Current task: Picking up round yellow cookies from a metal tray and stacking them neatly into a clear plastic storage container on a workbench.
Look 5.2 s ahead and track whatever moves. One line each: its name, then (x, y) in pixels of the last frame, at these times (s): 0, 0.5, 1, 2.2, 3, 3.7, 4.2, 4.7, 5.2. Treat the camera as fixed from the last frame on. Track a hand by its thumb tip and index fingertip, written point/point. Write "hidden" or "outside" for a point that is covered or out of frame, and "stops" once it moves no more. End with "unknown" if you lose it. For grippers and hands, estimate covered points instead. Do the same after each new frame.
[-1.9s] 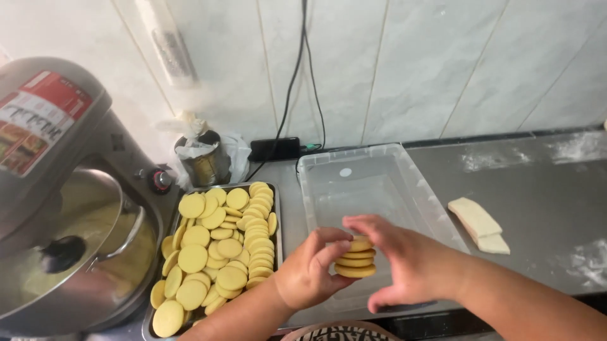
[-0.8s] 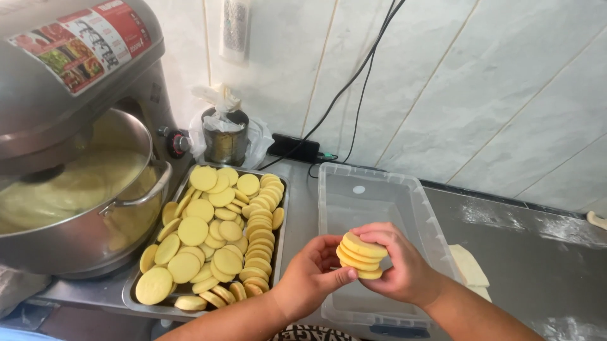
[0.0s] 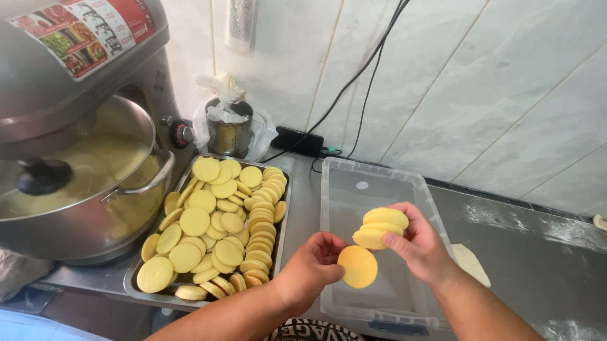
clear plastic storage container: (381, 241) (381, 241) (381, 241) (381, 241) (381, 241) (381, 241) (381, 241) (389, 219) (383, 162)
stack of round yellow cookies: (376, 237) (371, 231) (361, 225) (377, 211) (360, 235) (366, 260) (342, 276) (343, 249) (337, 202)
left hand: (343, 268)/(344, 246) (347, 252)/(342, 234) (343, 252)/(339, 230) (346, 242)/(340, 225) (342, 240)/(341, 231) (348, 272)/(346, 237) (346, 282)/(326, 235) (334, 248)/(322, 242) (330, 199)/(323, 194)
right hand: (384, 237)/(383, 219) (373, 222)/(373, 216) (365, 212)/(364, 212) (389, 206)/(392, 193) (383, 214)/(380, 207) (362, 255)/(349, 237) (339, 293)/(337, 267) (342, 269)/(342, 237) (340, 218)/(338, 194)

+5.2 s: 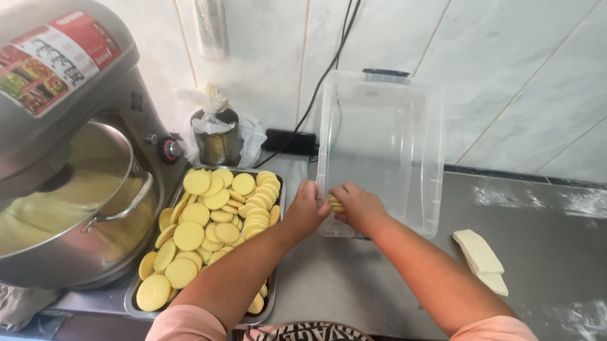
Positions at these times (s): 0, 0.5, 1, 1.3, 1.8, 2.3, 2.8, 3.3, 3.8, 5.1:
pair of round yellow cookies: hidden hidden hidden hidden (200, 184) (200, 168) (213, 181) (216, 186) (222, 253) (226, 249)
left hand: (325, 202)/(317, 197) (321, 196)/(309, 192) (320, 194)/(307, 192) (322, 191)/(307, 189) (248, 189)/(243, 166) (211, 179)/(196, 163) (217, 192)/(207, 171) (207, 201)/(212, 189) (230, 258)/(225, 244) (228, 262)/(226, 243)
right hand: (338, 220)/(333, 195) (324, 209)/(325, 189) (326, 208)/(335, 189) (408, 198)/(426, 186) (420, 216)/(428, 213) (419, 218)/(428, 215) stops

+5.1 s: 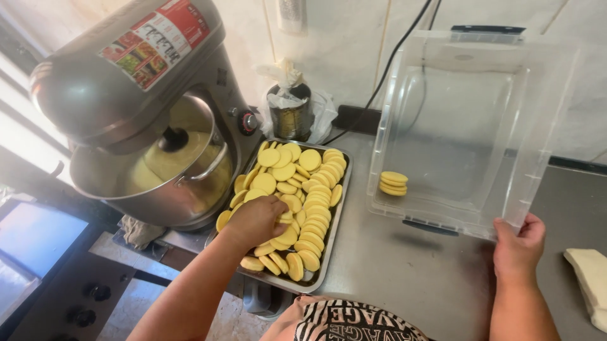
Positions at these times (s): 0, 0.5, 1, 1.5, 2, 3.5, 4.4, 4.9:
clear plastic storage container: (467, 135) (457, 137) (454, 136) (460, 134) (467, 137) (468, 136) (459, 137) (455, 137)
pair of round yellow cookies: (285, 217) (368, 202) (384, 186) (395, 174) stops
pair of round yellow cookies: hidden hidden hidden hidden (311, 260) (269, 205) (337, 197) (363, 182)
left hand: (284, 229)/(284, 212) (359, 209)/(372, 194) (399, 171)/(408, 170) (342, 226)/(352, 226) (303, 259)/(308, 252) (264, 210)/(263, 207) (335, 202)/(339, 184) (398, 161)/(403, 158)

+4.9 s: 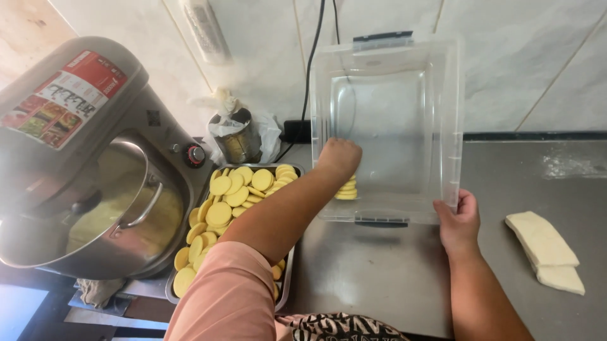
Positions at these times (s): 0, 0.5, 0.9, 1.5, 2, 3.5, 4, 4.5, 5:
pair of round yellow cookies: (309, 193) (329, 179) (343, 169) stops
pair of round yellow cookies: hidden hidden hidden (229, 237) (209, 238) hidden (340, 159) stops
left hand: (345, 163)/(349, 160) (332, 171)/(336, 166) (267, 271)/(267, 256) (229, 249)/(228, 242) (207, 255)/(213, 243) (346, 151)/(348, 148) (319, 198)/(328, 193) (262, 269)/(272, 263) (213, 232)/(214, 225)

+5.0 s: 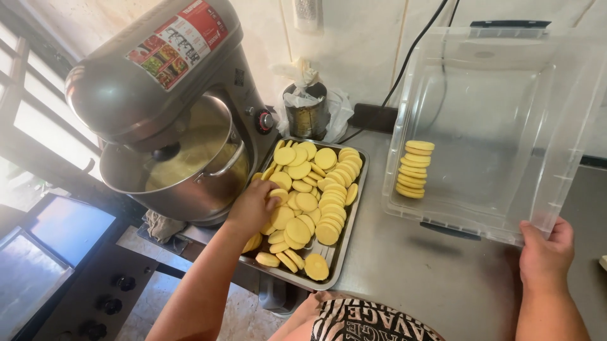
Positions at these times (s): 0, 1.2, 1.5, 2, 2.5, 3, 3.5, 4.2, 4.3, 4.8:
clear plastic storage container: (493, 133) (484, 133) (482, 139) (472, 146) (469, 148) (468, 150) (437, 141) (427, 151) (423, 154) (412, 154)
pair of round yellow cookies: (278, 196) (446, 144) (423, 147) (393, 151) stops
left hand: (278, 198)/(279, 191) (440, 155)/(437, 140) (429, 142)/(428, 143) (389, 246)/(404, 227) (259, 267)/(266, 266) (271, 261)/(279, 261) (286, 254)/(290, 255) stops
right hand: (527, 222)/(542, 215) (522, 224)/(535, 220) (518, 227)/(537, 221) (525, 227)/(540, 221) (531, 233)/(533, 238) (543, 235)/(548, 235) (504, 231)/(510, 226) (506, 227)/(500, 225) (508, 228)/(499, 224) (532, 227)/(531, 216)

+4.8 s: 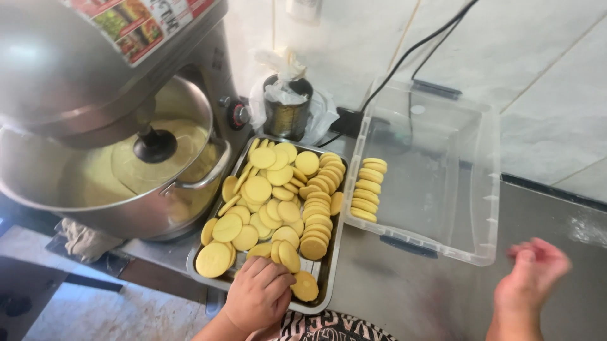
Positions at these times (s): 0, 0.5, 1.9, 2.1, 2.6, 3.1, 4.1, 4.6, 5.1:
pair of round yellow cookies: (313, 248) (309, 251) (317, 267) (318, 270) (393, 151) (375, 155) (383, 167) stops
round yellow cookie: hidden hidden hidden hidden hidden hidden (291, 267) (304, 246) (306, 241)
round yellow cookie: hidden hidden hidden hidden hidden hidden (263, 267) (263, 257) (261, 241)
left hand: (287, 279)/(291, 281) (266, 277)/(271, 275) (306, 244)/(309, 248) (310, 248)/(317, 247) (289, 264)/(299, 253) (261, 273)/(265, 266) (258, 275)/(266, 254) (259, 270)/(264, 245) (252, 254)/(256, 240)
right hand: (519, 251)/(512, 239) (318, 263)/(311, 234) (323, 274)/(316, 264) (325, 296)/(310, 269) (386, 164)/(387, 149) (385, 158)/(381, 153) (299, 285)/(290, 260) (304, 251)/(300, 233) (308, 246)/(301, 233)

